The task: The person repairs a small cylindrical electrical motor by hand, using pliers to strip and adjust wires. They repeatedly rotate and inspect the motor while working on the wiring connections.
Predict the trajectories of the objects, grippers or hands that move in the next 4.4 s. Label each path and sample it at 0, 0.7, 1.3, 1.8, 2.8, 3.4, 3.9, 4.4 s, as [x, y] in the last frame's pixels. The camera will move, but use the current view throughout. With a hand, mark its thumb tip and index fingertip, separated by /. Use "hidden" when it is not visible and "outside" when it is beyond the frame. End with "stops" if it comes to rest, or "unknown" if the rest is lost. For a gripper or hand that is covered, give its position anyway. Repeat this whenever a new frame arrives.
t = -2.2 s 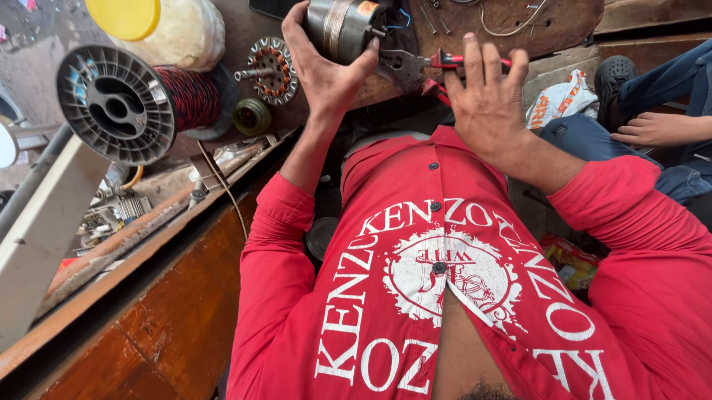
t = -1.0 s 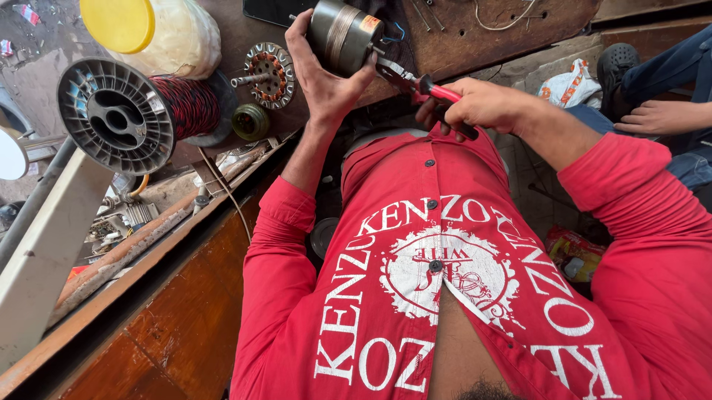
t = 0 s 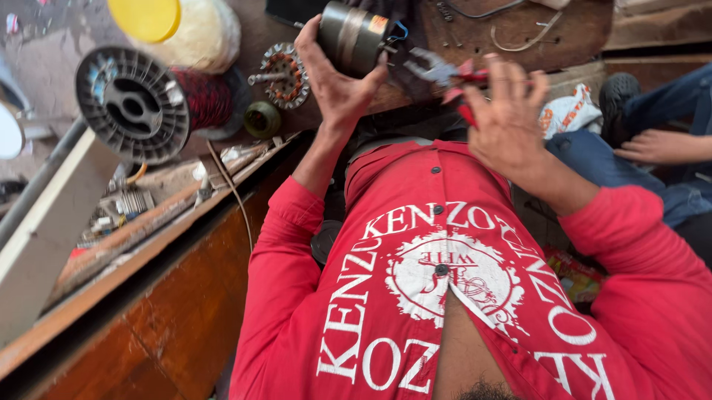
red-handled pliers: [458, 80] [446, 75] [438, 95] [447, 76] [439, 94] [446, 78] [442, 75] [437, 93]
right hand: [473, 121]/[464, 91] [472, 103]/[465, 78] [451, 133]/[437, 111] [471, 96]/[464, 76] [465, 122]/[444, 100] [467, 107]/[457, 83] [466, 102]/[459, 76] [465, 133]/[437, 115]

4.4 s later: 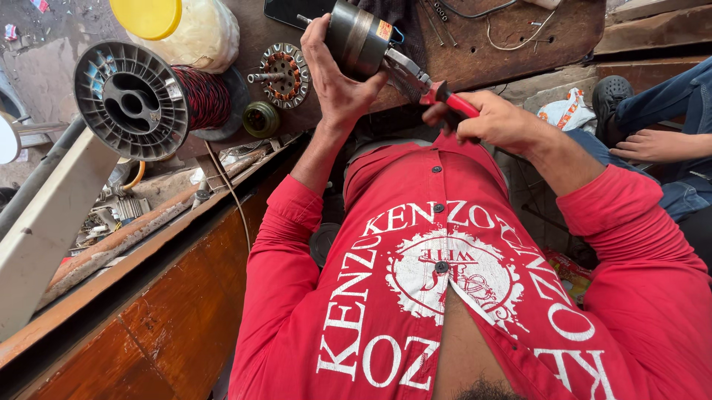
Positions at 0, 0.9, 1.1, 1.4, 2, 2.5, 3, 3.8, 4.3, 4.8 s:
small cylindrical metal motor: [357, 40] [360, 84] [365, 85] [373, 89] [431, 31] [444, 33] [428, 58] [377, 90] [369, 99] [379, 104]
red-handled pliers: [436, 93] [493, 34] [493, 34] [493, 34] [493, 34] [493, 34] [493, 34] [493, 34] [435, 86] [427, 92]
left hand: [379, 65]/[324, 18] [317, 47]/[400, 54] [322, 47]/[404, 56] [332, 44]/[414, 63] [365, 49]/[420, 46] [419, 117]/[424, 72] [311, 6]/[304, 19] [332, 81]/[394, 62] [335, 83]/[381, 69] [348, 84]/[391, 76]
right hand: [463, 133]/[436, 115] [407, 107]/[410, 87] [409, 107]/[411, 95] [414, 106]/[412, 115] [471, 64]/[463, 73] [470, 79]/[471, 96] [464, 94]/[453, 103] [491, 68]/[519, 21] [456, 102]/[447, 82] [453, 94]/[421, 79]

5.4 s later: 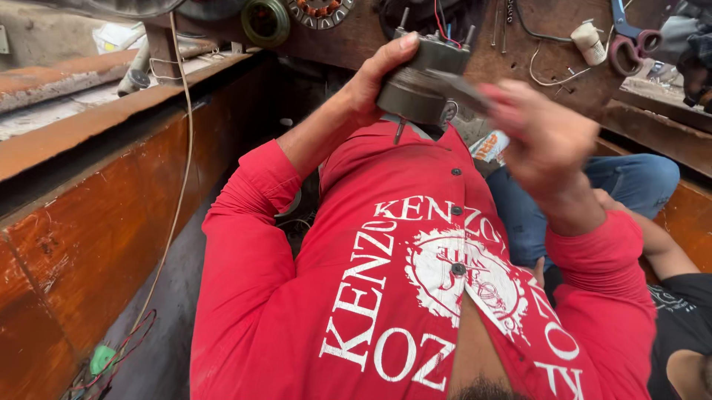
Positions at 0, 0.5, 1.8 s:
small cylindrical metal motor: [423, 81] [426, 78] [479, 28]
red-handled pliers: [492, 104] [490, 103] [594, 7]
left hand: [405, 36]/[440, 58] [412, 30]/[449, 53] [471, 52]/outside

